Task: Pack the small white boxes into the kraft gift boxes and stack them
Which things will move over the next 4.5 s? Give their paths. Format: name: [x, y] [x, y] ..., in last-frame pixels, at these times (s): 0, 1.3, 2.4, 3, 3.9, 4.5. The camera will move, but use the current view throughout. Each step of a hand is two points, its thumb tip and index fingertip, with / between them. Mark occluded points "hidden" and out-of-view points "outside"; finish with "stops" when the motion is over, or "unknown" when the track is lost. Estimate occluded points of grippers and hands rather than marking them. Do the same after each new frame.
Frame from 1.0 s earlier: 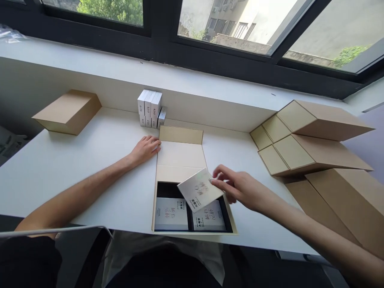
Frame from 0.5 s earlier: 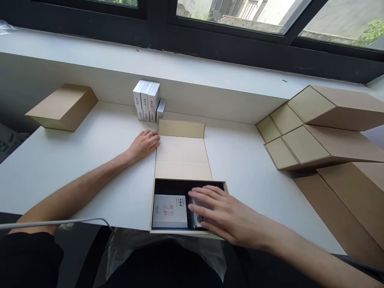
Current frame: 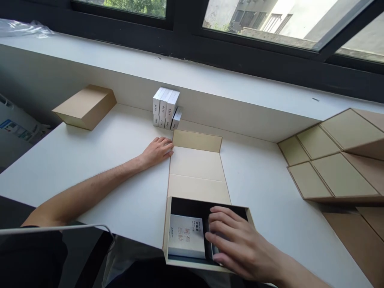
kraft gift box: [203, 210] [203, 210] [203, 210] [203, 210] [203, 210] [195, 200]
small white box: [217, 238] [247, 265] [247, 265] [247, 265] hidden hidden
small white box: [176, 119] [225, 150] [182, 241] [186, 242] hidden hidden
left hand: [172, 151]/[172, 148] [172, 152]/[173, 149] [171, 151]/[172, 148] [171, 142]/[172, 132] outside/[212, 277] [163, 235]/[182, 188]
right hand: [215, 251]/[209, 241] [238, 155]/[241, 140] [189, 236]/[179, 214] [216, 282]/[209, 246] [304, 261]/[276, 239] [251, 215]/[239, 203]

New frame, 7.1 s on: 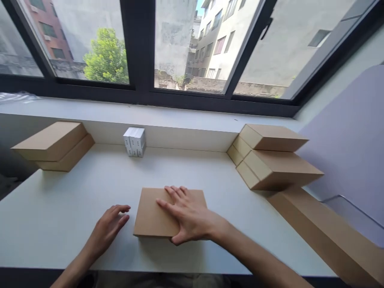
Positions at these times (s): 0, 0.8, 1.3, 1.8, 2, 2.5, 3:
kraft gift box: [170, 214] [160, 212] [182, 201] [169, 195] [163, 194] [161, 194] [162, 198]
left hand: [127, 215]/[130, 210] [127, 218]/[125, 212] [138, 223]/[127, 188] [138, 170]/[139, 162] [143, 158]/[147, 154] [147, 158]/[150, 154] [147, 158]/[151, 155]
right hand: [173, 247]/[158, 200] [185, 199]/[189, 204] [195, 209]/[191, 209] [175, 181]/[168, 179] [161, 136]/[159, 139] [144, 138]/[137, 134] [147, 124]/[152, 124]

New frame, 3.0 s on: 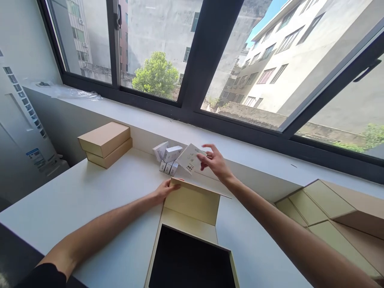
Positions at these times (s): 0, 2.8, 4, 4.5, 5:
kraft gift box: [191, 244] [187, 257] [185, 246] [186, 240] hidden
small white box: [191, 158] [157, 259] hidden hidden hidden
small white box: [173, 153] [182, 213] [159, 261] [162, 264] [161, 270]
left hand: [181, 186]/[183, 180] [177, 183]/[176, 179] [175, 183]/[174, 178] [175, 182]/[174, 176] unknown
right hand: [197, 152]/[199, 152] [188, 209]/[185, 195] outside/[155, 243] [161, 254]/[160, 234] [167, 182]/[163, 178]

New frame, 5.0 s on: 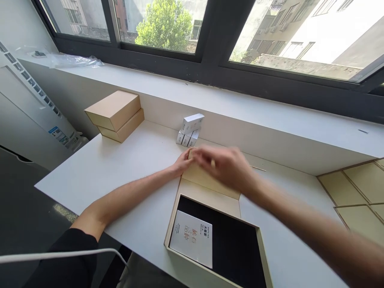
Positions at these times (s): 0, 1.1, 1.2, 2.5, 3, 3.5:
kraft gift box: hidden [208, 221] [208, 221] [216, 227] [215, 233] [209, 226]
small white box: [193, 123] [232, 253] [228, 247] [234, 270] stops
small white box: [193, 139] [193, 139] [193, 139] [193, 139] [214, 132] [266, 265]
right hand: [193, 158]/[187, 154] [253, 270]/outside [253, 270]/outside [200, 141]/[193, 137] [218, 125]/[217, 125] [306, 272]/[291, 263]

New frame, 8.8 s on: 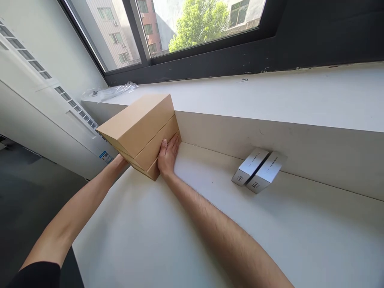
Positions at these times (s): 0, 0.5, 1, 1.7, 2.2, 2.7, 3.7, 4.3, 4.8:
right hand: [166, 139]/[176, 135] [167, 139]/[176, 132] [176, 148]/[184, 144] unknown

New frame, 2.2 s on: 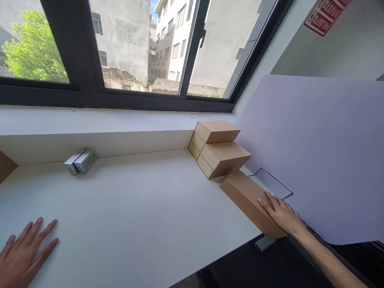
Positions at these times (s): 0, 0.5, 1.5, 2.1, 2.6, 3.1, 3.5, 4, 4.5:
kraft gift box: [252, 202] [163, 209] [87, 220] [98, 235] [128, 215] [103, 221] [112, 199] [107, 189] hidden
small white box: [86, 162] [86, 162] [86, 162] [86, 162] [86, 162] [86, 162] [86, 162] [51, 147] [92, 161]
left hand: [50, 241]/[53, 221] [66, 231]/[67, 212] [58, 229]/[50, 232] [56, 231]/[73, 227] outside/[63, 234] [84, 167]/[84, 161] [89, 165]/[87, 161] [94, 166]/[91, 159] unknown
right hand: [262, 195]/[263, 191] [173, 211]/[168, 188] [125, 202]/[138, 206] [111, 257]/[118, 250] outside [133, 194]/[122, 189] [82, 152]/[83, 151] [51, 150]/[54, 151] [75, 151]/[87, 151]

